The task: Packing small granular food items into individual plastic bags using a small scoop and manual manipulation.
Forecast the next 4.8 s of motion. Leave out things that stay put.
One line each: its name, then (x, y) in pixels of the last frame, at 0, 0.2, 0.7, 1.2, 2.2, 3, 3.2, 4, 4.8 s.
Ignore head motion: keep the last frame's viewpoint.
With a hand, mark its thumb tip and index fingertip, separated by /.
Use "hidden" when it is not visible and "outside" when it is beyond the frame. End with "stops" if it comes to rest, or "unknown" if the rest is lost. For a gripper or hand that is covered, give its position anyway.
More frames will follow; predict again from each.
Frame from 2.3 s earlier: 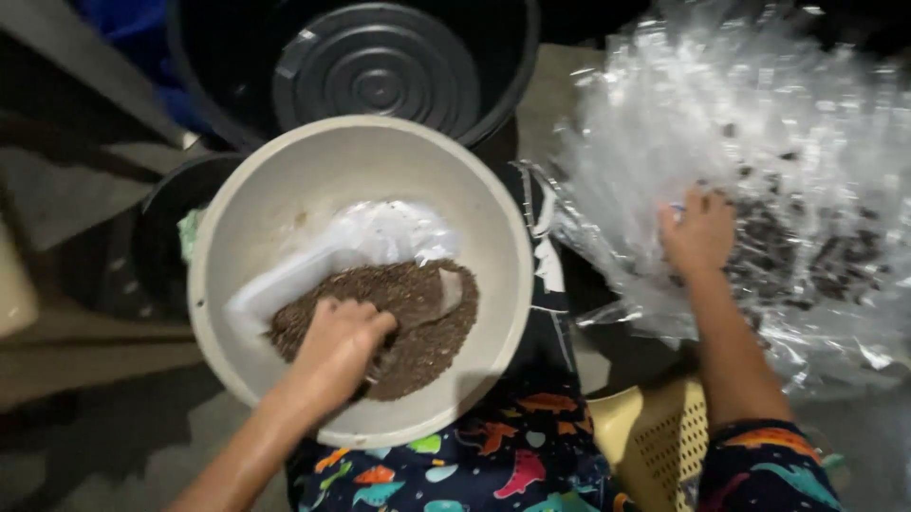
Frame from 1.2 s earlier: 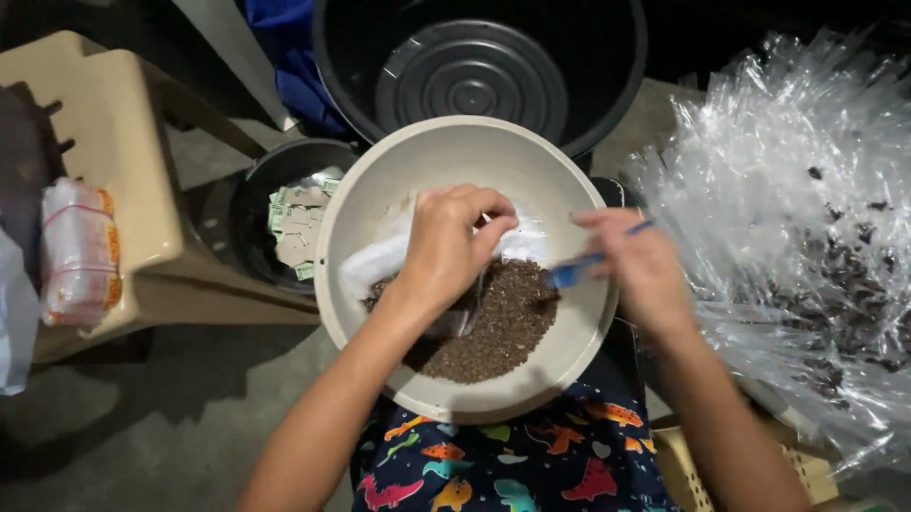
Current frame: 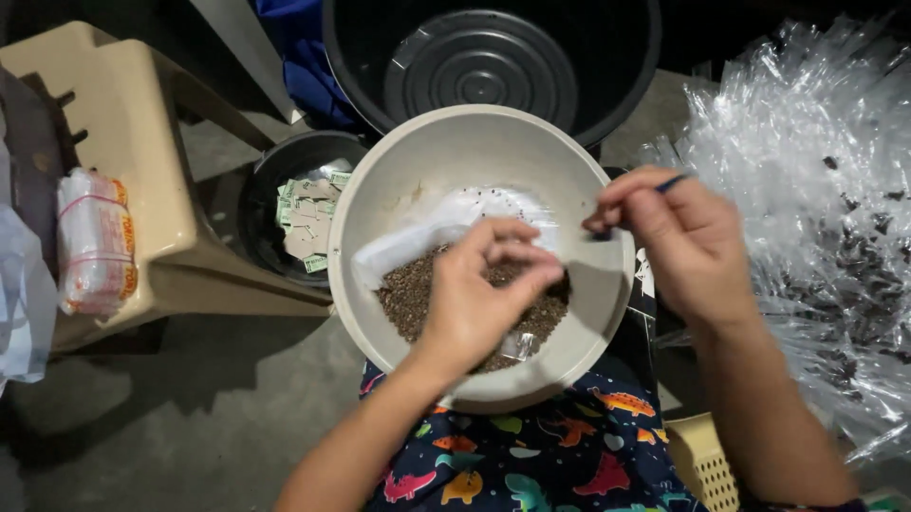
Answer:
small blue plastic scoop: (631, 206) (620, 213) (598, 227) (582, 238) hidden (753, 233) (728, 235) hidden (575, 256)
small clear plastic bag: (524, 320) (509, 277) (515, 239) (536, 256) (736, 236) hidden hidden hidden hidden
small clear plastic bag: hidden hidden hidden hidden hidden (507, 297) (507, 317) (527, 310) (536, 301)
left hand: (558, 275)/(541, 238) (547, 224)/(511, 195) (481, 218)/(486, 219) (524, 251)/(537, 248) (541, 199)/(559, 185) (457, 311)/(462, 307) (490, 278)/(491, 297) (548, 259)/(549, 245) (574, 301)/(541, 262)
right hand: (607, 227)/(588, 213) (489, 311)/(483, 299) (580, 275)/(568, 270) (546, 238)/(561, 237) (732, 245)/(732, 242) (723, 221)/(735, 199) (701, 219)/(705, 197) (516, 276)/(500, 249) (569, 243)/(590, 269)

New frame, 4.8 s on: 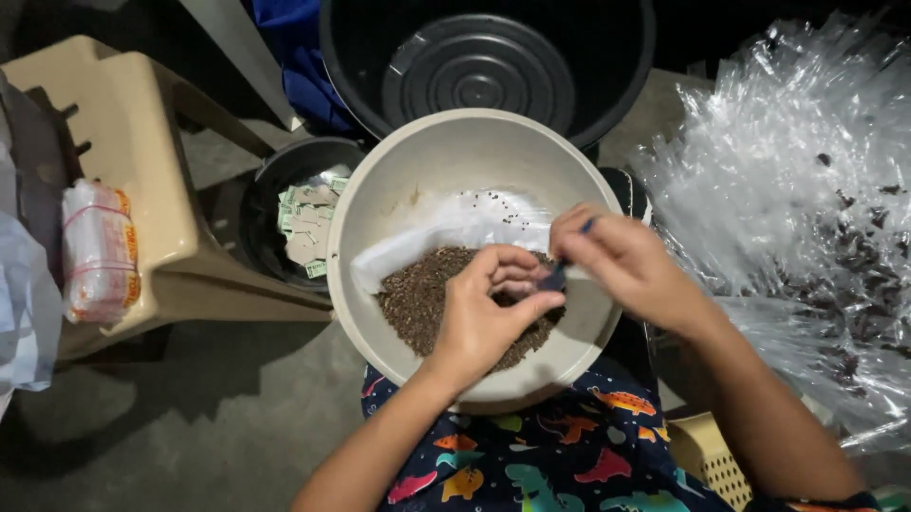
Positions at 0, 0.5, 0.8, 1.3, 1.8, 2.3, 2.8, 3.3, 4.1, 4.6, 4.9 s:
small blue plastic scoop: (567, 256) (563, 248) (561, 244) (559, 239) (585, 249) (646, 248) (703, 247) (527, 240) (606, 215) (665, 203) (626, 211)
small clear plastic bag: (530, 302) (525, 259) (521, 235) (526, 247) (531, 268) (704, 242) hidden hidden hidden hidden hidden
small clear plastic bag: hidden hidden hidden hidden hidden hidden (526, 226) (496, 284) (509, 320) (574, 236) (498, 275)
left hand: (567, 301)/(534, 263) (572, 270)/(557, 227) (484, 220)/(493, 215) (513, 245)/(523, 246) (534, 280)/(532, 264) (543, 171)/(541, 154) (526, 201)/(520, 204) (513, 289)/(488, 276) (558, 264)/(523, 235) (539, 263)/(550, 276) (493, 229)/(502, 216)
right hand: (560, 244)/(582, 269) (548, 251)/(543, 244) (549, 265)/(545, 260) (532, 239)/(539, 237) (547, 259)/(546, 256) (700, 246)/(705, 237) (725, 215)/(688, 227) (512, 258)/(505, 261) (591, 206)/(568, 215) (617, 200)/(615, 205) (526, 309)/(503, 306)

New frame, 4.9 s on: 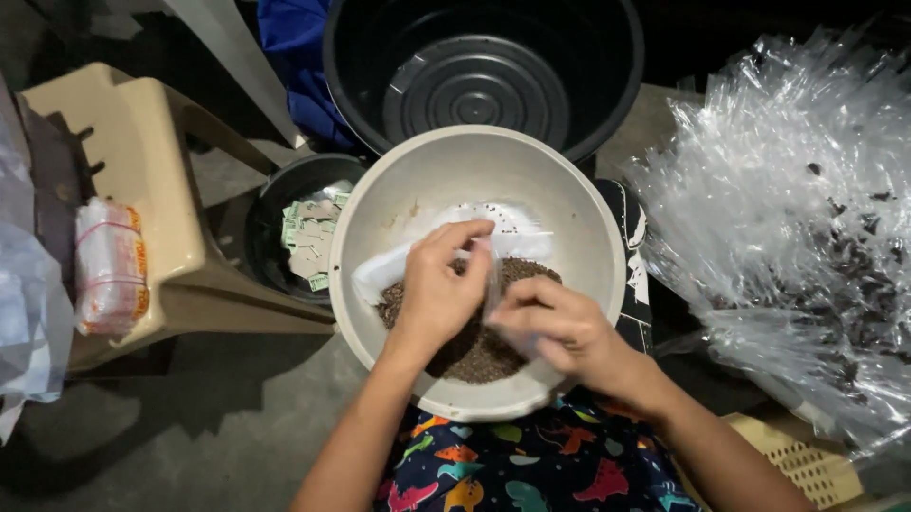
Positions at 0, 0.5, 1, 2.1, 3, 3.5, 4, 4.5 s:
small blue plastic scoop: (614, 225) (559, 237) (589, 257) hidden (525, 256) (511, 304) (594, 218) hidden
small clear plastic bag: (494, 289) (530, 264) (539, 274) hidden hidden hidden hidden hidden
small clear plastic bag: hidden hidden hidden (528, 248) (481, 252) (466, 328) (507, 317) (552, 260)
left hand: (488, 245)/(496, 232) (517, 277)/(539, 271) (526, 289)/(530, 272) (534, 222)/(524, 236) (521, 267)/(505, 211) (493, 276)/(449, 256) (544, 299)/(512, 258) (542, 288)/(539, 274)
right hand: (521, 321)/(499, 318) (547, 235)/(540, 250) (546, 274)/(546, 279) (790, 242)/(759, 241) (500, 272)/(488, 265) (509, 281)/(504, 298) (576, 221)/(552, 227) (571, 237)/(573, 242)

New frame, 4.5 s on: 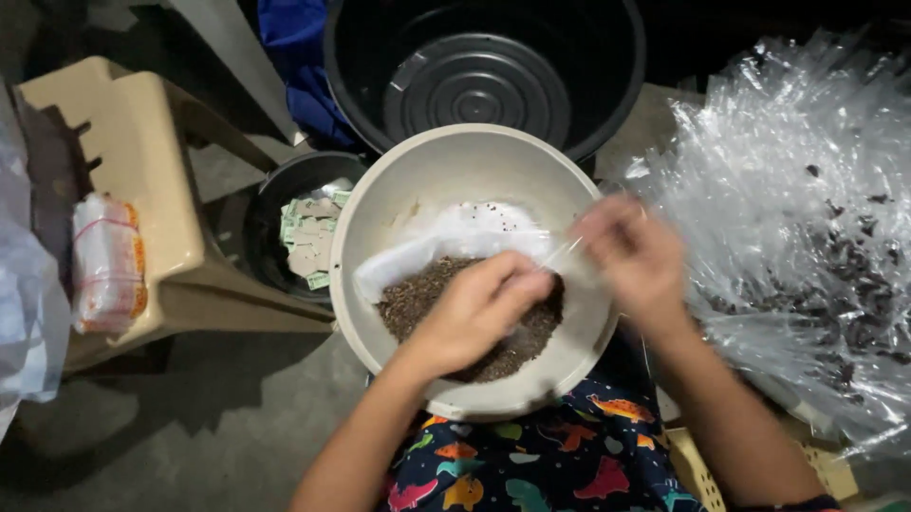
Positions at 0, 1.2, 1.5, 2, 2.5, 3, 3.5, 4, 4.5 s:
small blue plastic scoop: hidden (583, 291) (687, 279) (809, 265) (530, 248) (515, 288) (563, 251) (542, 266) (527, 277)
small clear plastic bag: (555, 259) (531, 314) (505, 248) hidden hidden hidden hidden hidden hidden
small clear plastic bag: hidden hidden hidden (537, 243) (412, 282) (449, 292) (496, 326) (497, 298) (495, 321)
left hand: (547, 287)/(542, 273) (530, 285)/(528, 277) (461, 182)/(472, 187) (539, 239)/(529, 236) (525, 232)/(533, 225) (489, 287)/(454, 272) (521, 300)/(497, 278) (505, 282)/(499, 272) (514, 305)/(488, 295)
right hand: (575, 236)/(576, 241) (545, 291)/(540, 319) (540, 303)/(536, 300) (781, 261)/(794, 247) (510, 261)/(501, 248) (509, 278)/(504, 294) (559, 235)/(548, 243) (495, 286)/(482, 281) (528, 244)/(520, 266)

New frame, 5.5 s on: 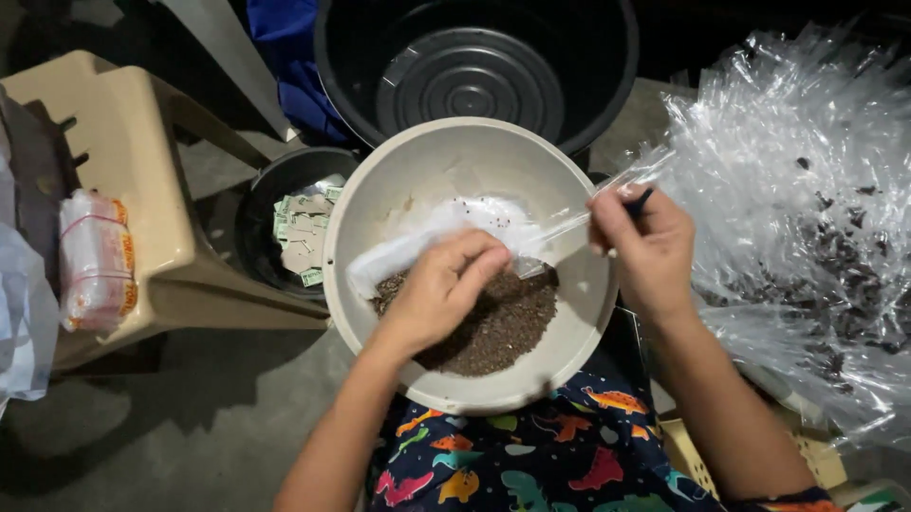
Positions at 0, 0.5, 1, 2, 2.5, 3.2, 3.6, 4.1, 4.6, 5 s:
small blue plastic scoop: (638, 205) (541, 249) (549, 295) hidden hidden (517, 247) (537, 260) (595, 227) (680, 179) (640, 208)
small clear plastic bag: (567, 225) (520, 277) (510, 303) hidden hidden hidden hidden hidden hidden hidden
small clear plastic bag: hidden hidden hidden (518, 279) (515, 268) (470, 258) (498, 318) (493, 285) (482, 296) (557, 228)
left hand: (494, 250)/(501, 262) (510, 280)/(527, 270) (508, 291)/(507, 279) (490, 296)/(516, 294) (528, 302)/(515, 280) (493, 274)/(462, 257) (527, 301)/(496, 291) (526, 221)/(491, 198) (479, 235)/(488, 243) (508, 248)/(513, 252)
right hand: (595, 203)/(601, 204) (531, 245)/(532, 249) (526, 297)/(523, 310) (785, 254)/(792, 246) (788, 216)/(797, 200) (510, 248)/(509, 244) (540, 227)/(534, 245) (498, 288)/(489, 276) (631, 189)/(630, 186) (598, 204)/(595, 210)

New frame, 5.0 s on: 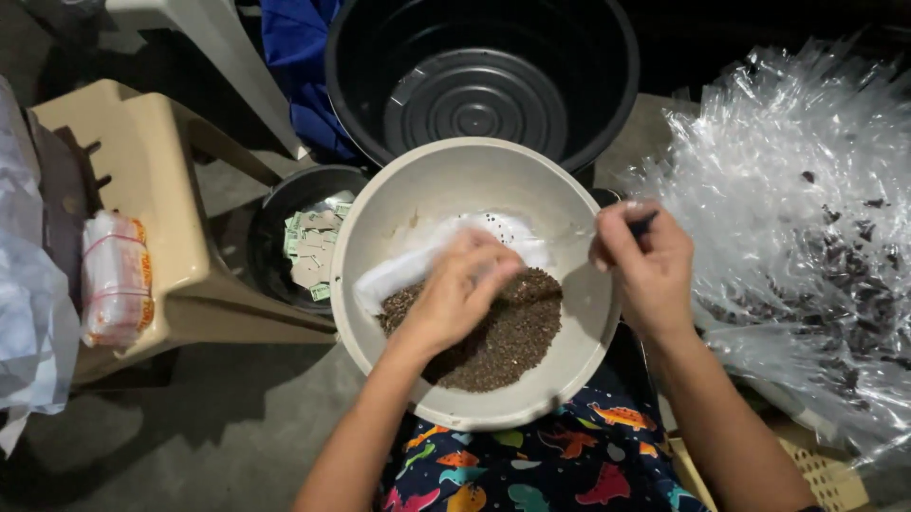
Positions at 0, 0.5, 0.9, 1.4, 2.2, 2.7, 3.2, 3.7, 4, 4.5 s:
small blue plastic scoop: (639, 225) (572, 254) (546, 286) (569, 292) (549, 285) (536, 279) (517, 302) (556, 270) (584, 265) (628, 257)
small clear plastic bag: (558, 245) (541, 281) (515, 290) (520, 302) hidden hidden hidden hidden hidden hidden
small clear plastic bag: hidden hidden hidden hidden (537, 249) (519, 253) (451, 315) (524, 318) (495, 303) (532, 249)
left hand: (510, 264)/(515, 268) (533, 295)/(550, 284) (520, 275)/(522, 267) (525, 306)/(526, 289) (548, 250)/(534, 243) (528, 230)/(528, 231) (489, 271)/(430, 257) (557, 312)/(522, 273) (536, 232)/(496, 208) (493, 247)/(495, 247)
right hand: (598, 221)/(595, 227) (556, 248)/(543, 248) (526, 283)/(524, 287) (529, 292)/(529, 287) (784, 260)/(799, 256) (554, 255)/(543, 240) (509, 281)/(512, 295) (563, 248)/(549, 259) (488, 323)/(482, 319) (584, 249)/(589, 256)

